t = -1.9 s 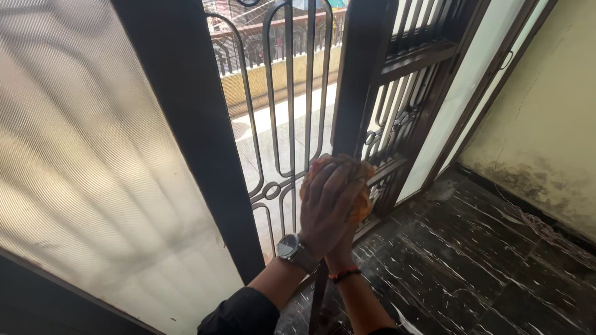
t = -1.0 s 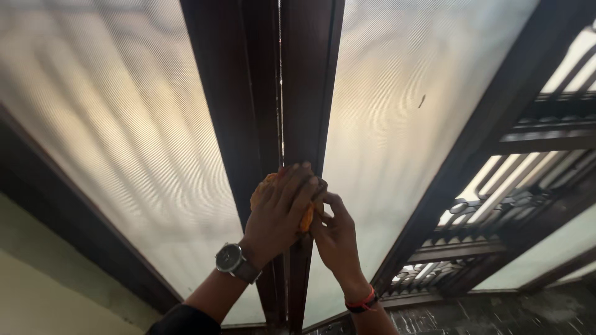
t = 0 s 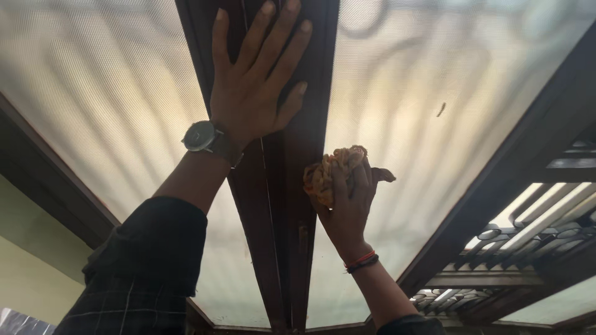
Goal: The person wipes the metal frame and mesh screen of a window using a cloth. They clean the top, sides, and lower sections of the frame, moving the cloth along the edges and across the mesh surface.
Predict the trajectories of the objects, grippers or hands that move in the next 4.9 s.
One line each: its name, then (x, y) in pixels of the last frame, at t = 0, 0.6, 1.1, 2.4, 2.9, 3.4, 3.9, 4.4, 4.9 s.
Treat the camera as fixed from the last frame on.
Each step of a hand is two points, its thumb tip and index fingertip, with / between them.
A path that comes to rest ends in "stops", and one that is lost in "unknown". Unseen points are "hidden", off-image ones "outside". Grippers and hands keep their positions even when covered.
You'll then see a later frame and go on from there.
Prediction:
orange cloth: (339, 176) (413, 108) (367, 121) (345, 146) (486, 99) (378, 153) (477, 108) (332, 107) (339, 127)
left hand: (296, 80)/(300, 32) (300, 88)/(297, 31) (306, 98)/(300, 39) (294, 119)/(287, 68) (296, 123)/(289, 74) (306, 123)/(291, 78) (294, 128)/(282, 84) (285, 127)/(271, 81) (285, 132)/(272, 87)
right hand: (308, 188)/(333, 158) (401, 103)/(412, 93) (386, 105)/(372, 104) (329, 160)/(341, 127) (500, 93)/(472, 80) (417, 115)/(407, 126) (398, 62)/(414, 53) (314, 129)/(321, 101) (313, 144)/(311, 122)

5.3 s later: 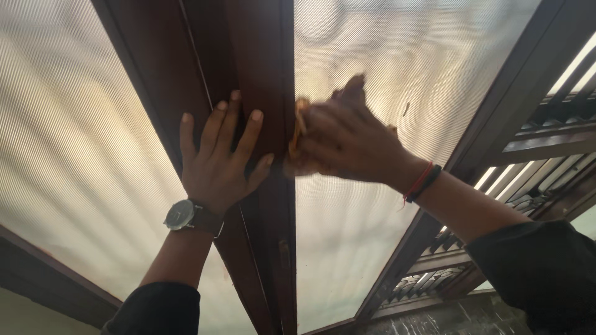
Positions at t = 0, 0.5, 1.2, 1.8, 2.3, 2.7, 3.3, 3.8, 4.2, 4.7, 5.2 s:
orange cloth: (323, 128) (331, 139) (351, 101) (332, 139) (346, 140) (350, 143) (379, 117) (356, 157) (349, 153) (359, 136) (374, 115)
left hand: (271, 152)/(257, 112) (282, 168)/(266, 118) (283, 168)/(268, 118) (283, 166)/(267, 116) (283, 165)/(268, 115) (283, 165)/(266, 115) (275, 167)/(258, 117) (275, 166)/(255, 117) (273, 166)/(253, 118) stops
right hand: (307, 156)/(304, 134) (318, 162)/(311, 140) (325, 135)/(326, 102) (325, 166)/(317, 138) (337, 161)/(331, 136) (335, 169)/(330, 149) (345, 157)/(340, 142) (350, 164)/(341, 146) (338, 166)/(334, 148) (332, 147)/(338, 129) (338, 128)/(342, 113)

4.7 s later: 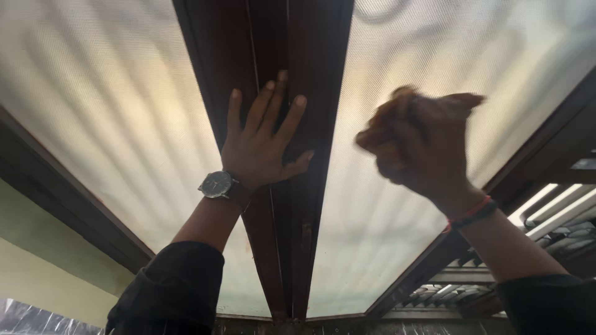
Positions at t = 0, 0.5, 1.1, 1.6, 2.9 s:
orange cloth: (408, 128) (429, 108) (427, 109) (405, 104) (457, 90)
right hand: (376, 137)/(386, 119) (386, 118)/(394, 102) (394, 117)/(391, 103) (375, 128)/(375, 99) (422, 102)/(447, 63)

